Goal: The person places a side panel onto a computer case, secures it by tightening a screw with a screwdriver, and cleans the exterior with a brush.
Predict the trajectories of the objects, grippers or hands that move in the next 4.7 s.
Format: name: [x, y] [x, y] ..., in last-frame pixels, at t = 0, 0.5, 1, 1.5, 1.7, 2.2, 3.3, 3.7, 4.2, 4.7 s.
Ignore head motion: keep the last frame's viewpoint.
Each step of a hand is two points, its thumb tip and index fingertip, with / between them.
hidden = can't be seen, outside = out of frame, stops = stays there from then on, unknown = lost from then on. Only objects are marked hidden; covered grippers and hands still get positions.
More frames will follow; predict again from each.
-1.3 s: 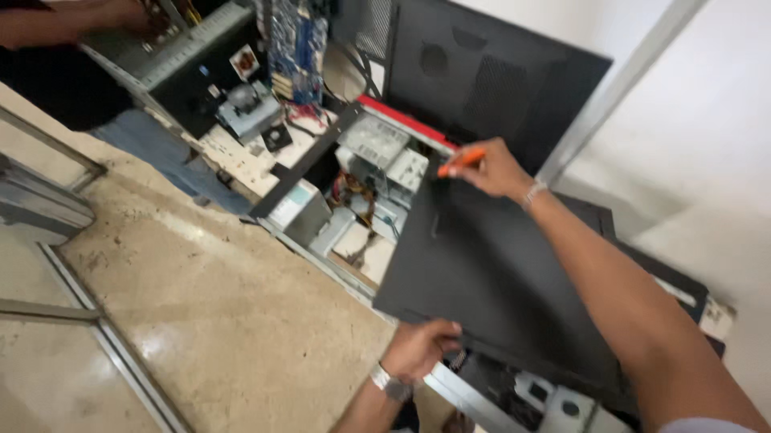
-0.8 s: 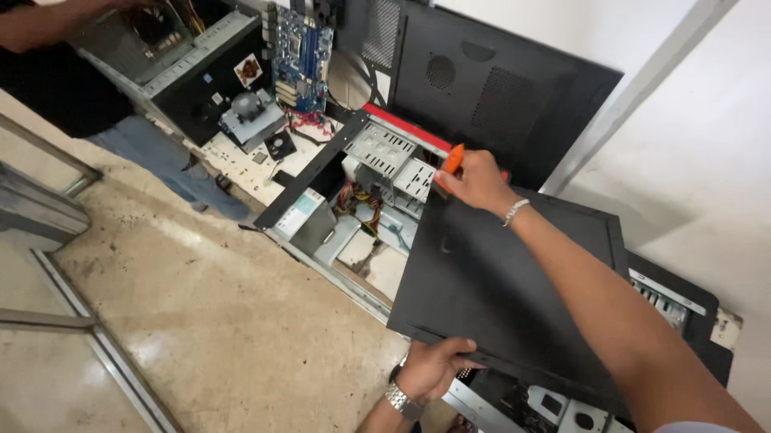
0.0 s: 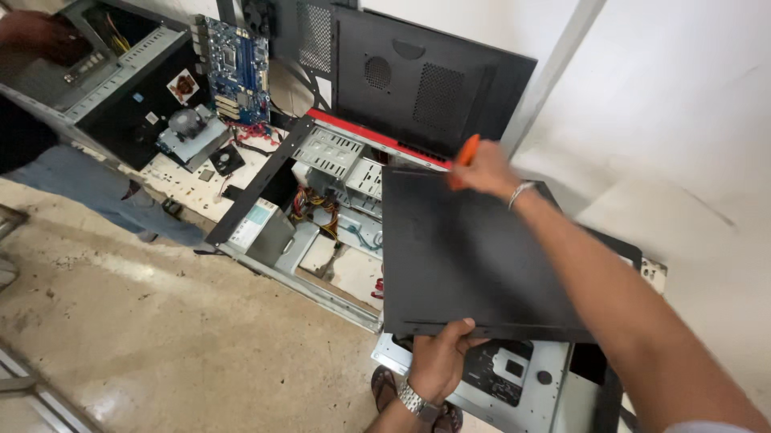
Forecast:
black computer side panel: [476, 255] [485, 257] [457, 264] [428, 342] [416, 374] outside outside outside outside outside
orange-handled brush: [461, 166] [461, 190] [579, 237] [586, 317] [582, 417] outside outside outside outside outside
left hand: [469, 318]/[441, 285] [474, 313]/[468, 301] [435, 362]/[401, 324] outside/[327, 389] [243, 386]/[282, 354] outside outside outside outside outside
right hand: [456, 169]/[465, 177] [450, 201]/[454, 202] [589, 211]/[595, 226] [589, 289]/[583, 317] [595, 389]/[580, 409] outside outside outside outside outside

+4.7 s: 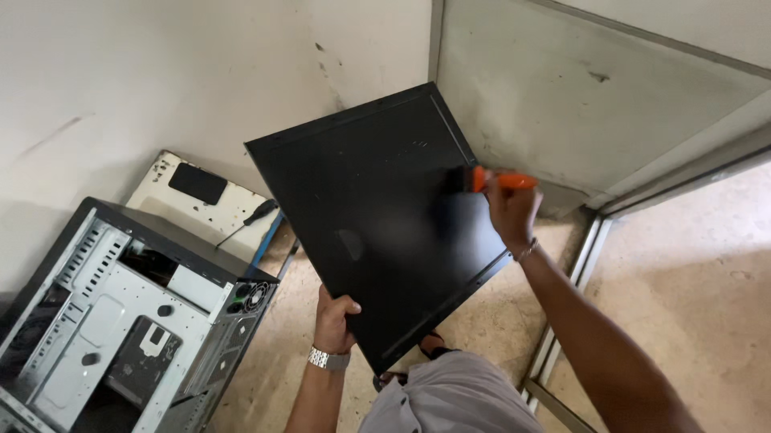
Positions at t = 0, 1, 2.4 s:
black computer side panel: [383, 219] [354, 188] [374, 221]
orange-handled brush: [488, 179] [492, 199] [497, 236]
left hand: [360, 309]/[354, 267] [344, 283]/[330, 247] [351, 316]/[353, 285]
right hand: [488, 174]/[495, 195] [494, 194]/[499, 197] [509, 237]/[509, 237]

